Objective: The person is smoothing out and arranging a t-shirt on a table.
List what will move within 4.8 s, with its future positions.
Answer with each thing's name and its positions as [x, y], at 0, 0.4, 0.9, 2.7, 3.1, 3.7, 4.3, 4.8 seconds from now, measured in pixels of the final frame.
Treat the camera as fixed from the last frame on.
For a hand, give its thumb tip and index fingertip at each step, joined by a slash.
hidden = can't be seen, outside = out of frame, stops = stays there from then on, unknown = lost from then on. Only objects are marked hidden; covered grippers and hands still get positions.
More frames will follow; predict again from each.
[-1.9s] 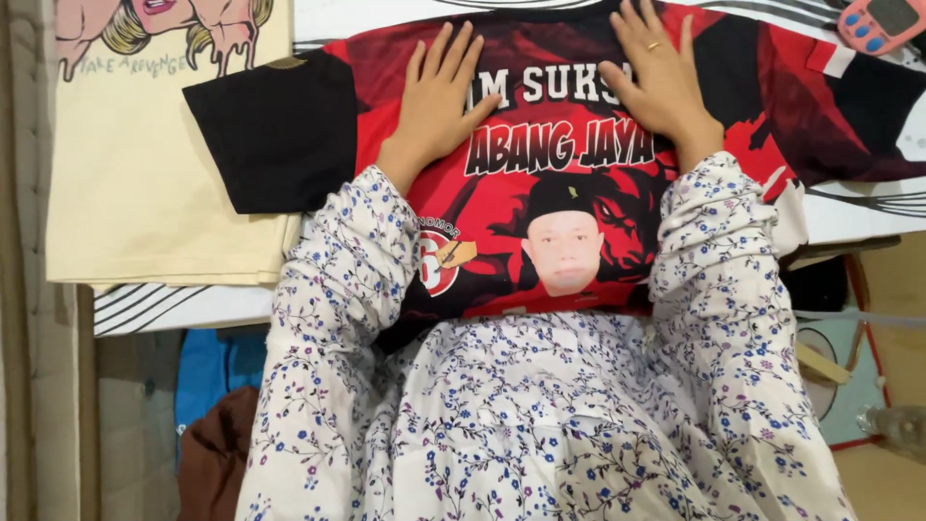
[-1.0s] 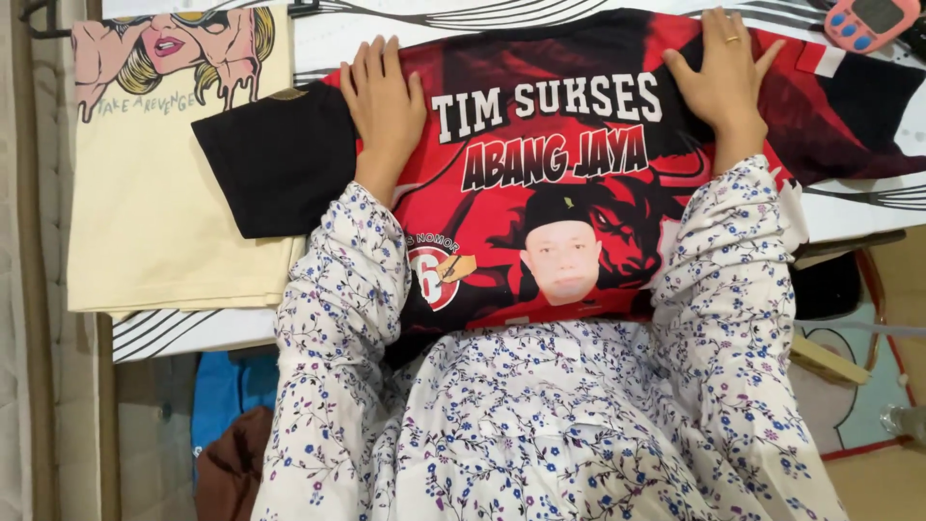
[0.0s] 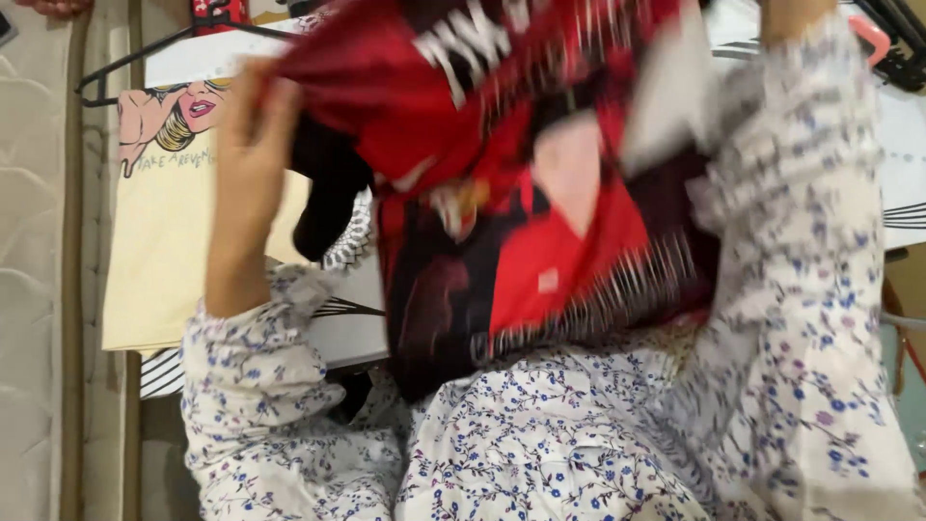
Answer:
red and black printed t-shirt: [543, 174] [428, 167] [479, 148] hidden [466, 20] [485, 119] [492, 146] [484, 144]
left hand: [286, 92]/[280, 69] [203, 206]/[197, 192] [297, 261]/[288, 261] unknown
right hand: [647, 100]/[648, 75] [494, 174]/[466, 147] [613, 330]/[616, 281] unknown

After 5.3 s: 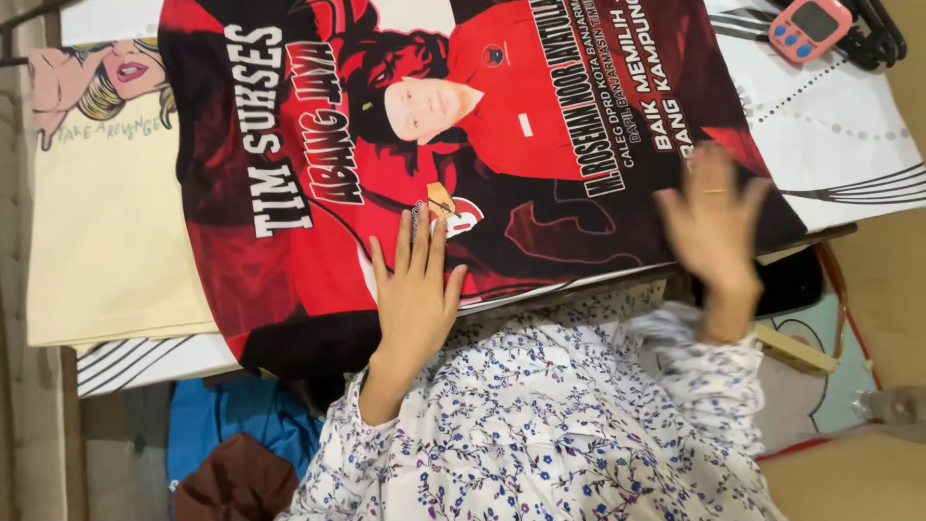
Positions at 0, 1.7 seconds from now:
right hand: [662, 195]/[698, 151] [583, 201]/[596, 148]

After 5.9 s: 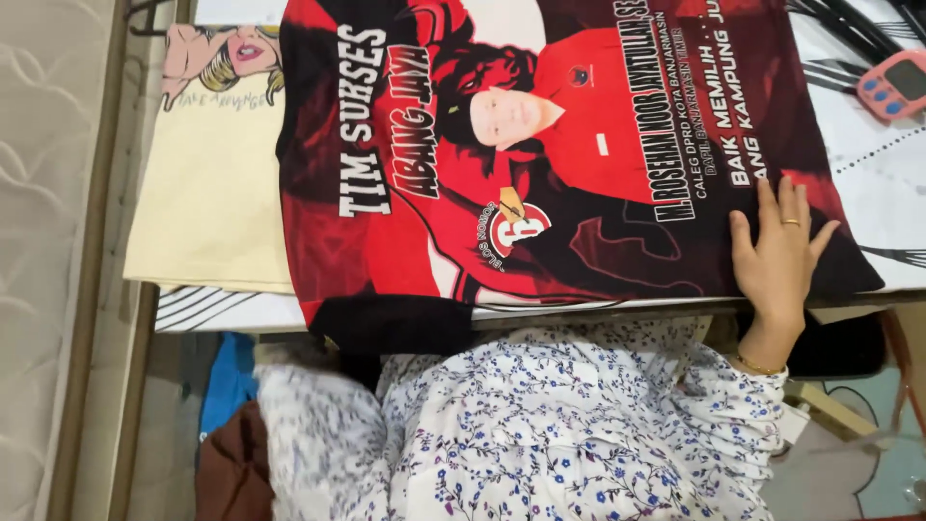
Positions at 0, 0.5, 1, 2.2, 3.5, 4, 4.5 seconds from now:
small orange object: hidden hidden outside hidden hidden [331, 265] [165, 344]

